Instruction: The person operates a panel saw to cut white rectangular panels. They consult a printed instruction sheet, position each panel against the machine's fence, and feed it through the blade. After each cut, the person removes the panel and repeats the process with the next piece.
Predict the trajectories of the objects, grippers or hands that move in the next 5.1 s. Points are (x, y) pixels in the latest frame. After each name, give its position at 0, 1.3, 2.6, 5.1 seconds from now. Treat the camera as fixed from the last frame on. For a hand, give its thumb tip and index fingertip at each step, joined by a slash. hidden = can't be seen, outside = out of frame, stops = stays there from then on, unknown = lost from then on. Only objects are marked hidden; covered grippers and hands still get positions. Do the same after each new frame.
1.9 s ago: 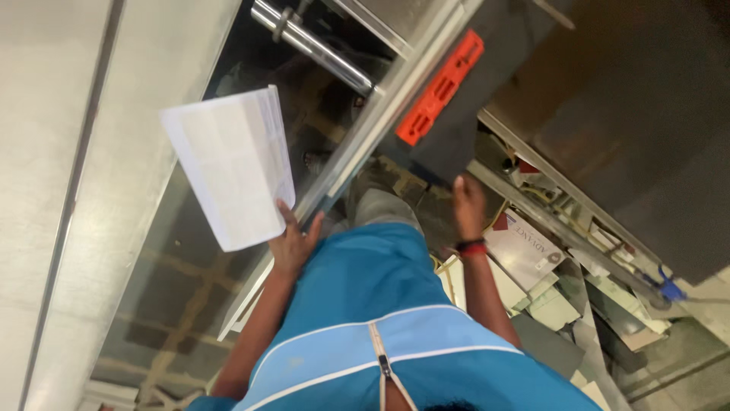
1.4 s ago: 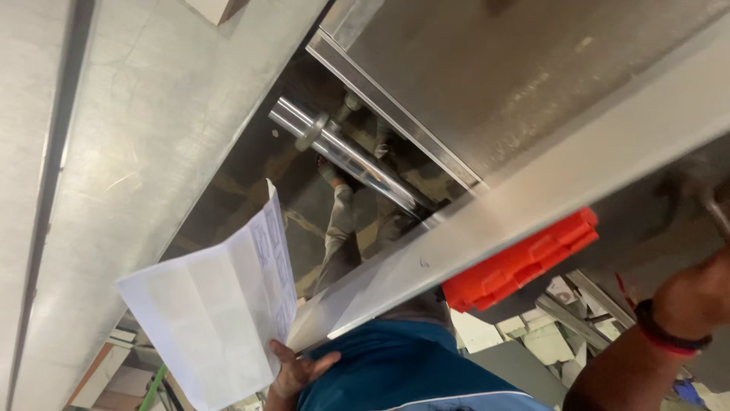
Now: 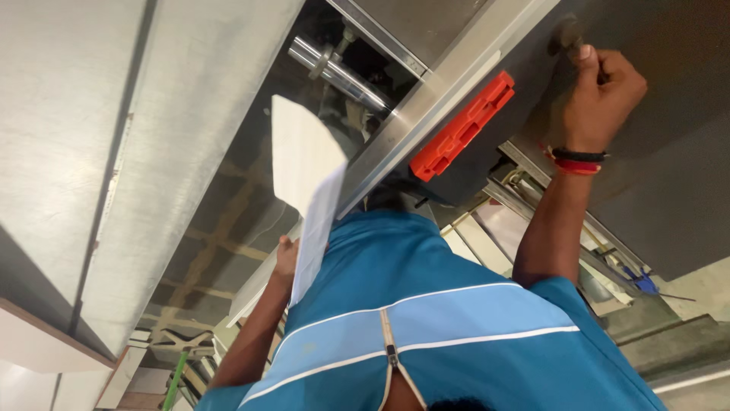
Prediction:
printed label sheet: (310, 188) (597, 54) (576, 91) hidden
left hand: (298, 236)/(311, 225) (349, 202)/(303, 160) (325, 217)/(281, 183) (318, 210)/(299, 180)
right hand: (587, 48)/(584, 62) (671, 66)/(671, 27) (666, 107)/(658, 64) unknown

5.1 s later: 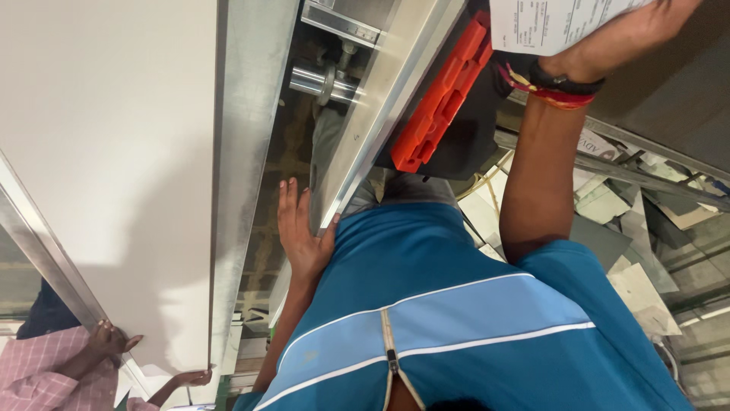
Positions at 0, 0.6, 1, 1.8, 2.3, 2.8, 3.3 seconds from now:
printed label sheet: hidden hidden (624, 42) (653, 89) (656, 95) (657, 101) (646, 84)
left hand: (335, 213)/(307, 189) (304, 185)/(317, 140) (267, 174)/(284, 134) (311, 160)/(330, 130) (301, 164)/(321, 134) (294, 163)/(310, 130) (441, 216)/(451, 209)

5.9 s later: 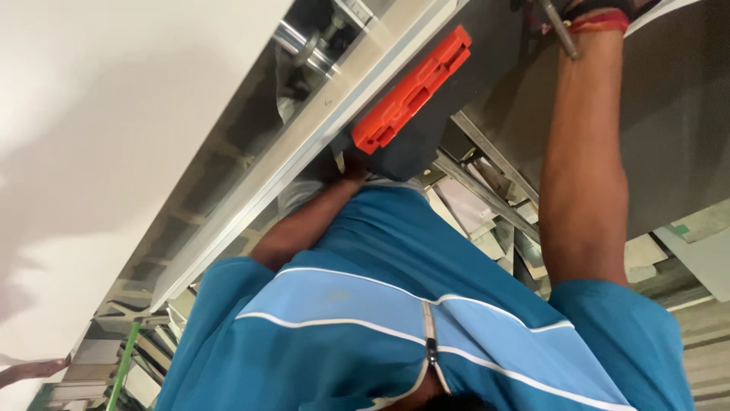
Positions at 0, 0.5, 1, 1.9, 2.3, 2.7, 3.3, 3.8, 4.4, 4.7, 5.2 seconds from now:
printed label sheet: hidden hidden hidden (403, 233) (348, 303) (342, 307) (237, 365) (191, 366) (220, 363) (228, 347) (224, 350)
left hand: (384, 128)/(385, 125) (236, 237)/(215, 226) (206, 231)/(200, 237) (317, 314)/(334, 229) (296, 334)/(271, 300) (306, 341)/(293, 312) (221, 389)/(213, 357) (179, 390)/(170, 357) (201, 361)/(191, 326) (202, 337)/(189, 294) (196, 348)/(186, 297)

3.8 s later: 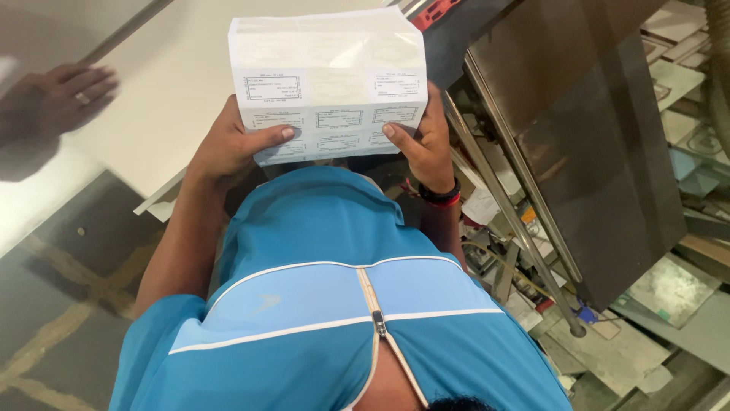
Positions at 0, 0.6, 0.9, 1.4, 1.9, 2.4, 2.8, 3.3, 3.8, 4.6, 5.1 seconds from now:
printed label sheet: (328, 87) (351, 100) (354, 101) (350, 102) (364, 102) (374, 99) (381, 84) (384, 107) (397, 91) (488, 218) (482, 205)
small white sticker label: (397, 86) (397, 86) (411, 89) (410, 87) (422, 91) (428, 92) (445, 98) (439, 105) (468, 98) (532, 126) (542, 126)
left hand: (292, 135)/(296, 99) (312, 129)/(315, 92) (306, 131)/(308, 88) (302, 131)/(308, 85) (312, 126)/(321, 84) (318, 127)/(330, 84) (329, 145)/(345, 109) (331, 140)/(350, 106) (337, 147)/(354, 127) (500, 207)/(504, 196) (483, 207)/(489, 188)
right hand: (386, 124)/(406, 80) (391, 121)/(403, 89) (391, 118)/(402, 86) (389, 116)/(403, 80) (409, 120)/(429, 71) (426, 128)/(454, 70) (423, 123)/(443, 93) (430, 119)/(440, 103) (488, 109)/(480, 100) (547, 117)/(541, 122) unknown

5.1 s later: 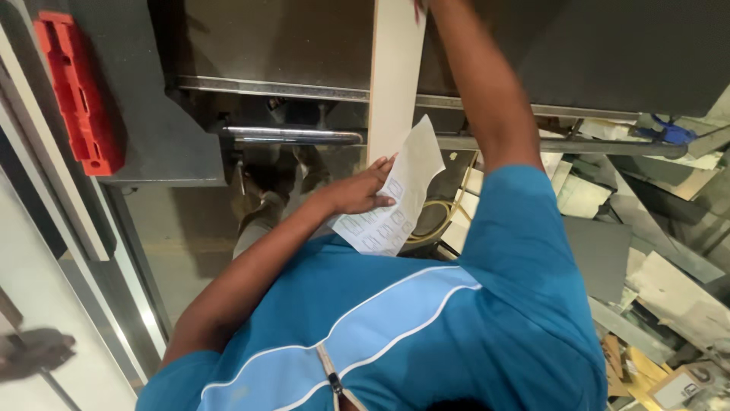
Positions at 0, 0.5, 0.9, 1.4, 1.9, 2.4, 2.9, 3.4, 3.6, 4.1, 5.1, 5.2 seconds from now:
printed label sheet: (394, 196) (400, 186) (399, 185) (401, 180) (401, 186) (395, 190) (399, 182) (331, 211) (239, 268) (227, 282) (209, 302) (204, 305)
small white sticker label: (378, 71) (401, 34) (396, 47) (396, 53) (390, 55) (402, 55) (387, 44) stops
left hand: (394, 203)/(395, 157) (392, 201)/(400, 168) (392, 202)/(400, 179) (391, 201)/(398, 179) (389, 198)/(399, 168) (393, 196)/(398, 145) (397, 196)/(401, 141) (310, 228)/(318, 210) (216, 294)/(225, 270) outside (70, 355)/(54, 348) (52, 342)/(32, 335)

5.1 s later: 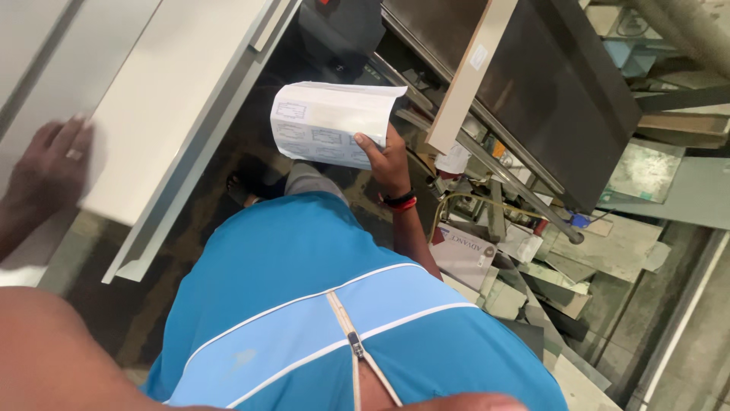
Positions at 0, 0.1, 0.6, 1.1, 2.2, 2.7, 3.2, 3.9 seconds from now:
printed label sheet: (333, 123) (327, 124) (328, 129) (319, 133) (330, 127) (310, 131) (303, 131) (365, 189)
small white sticker label: hidden hidden hidden (268, 127) (268, 127) (268, 127) (294, 135) (467, 131)
left hand: (79, 153)/(82, 130) (100, 116)/(104, 90) (188, 218)/(202, 187) (225, 117)/(210, 100) (279, 155)/(287, 132) (284, 160)/(295, 137) (296, 163)/(301, 152) (331, 197)/(341, 183)
right hand: (359, 136)/(361, 122) (355, 138)/(357, 124) (354, 142)/(356, 129) (364, 141)/(363, 124) (386, 111)/(386, 91) (303, 156)/(317, 124) (291, 152)/(299, 136) (486, 146)/(477, 136)

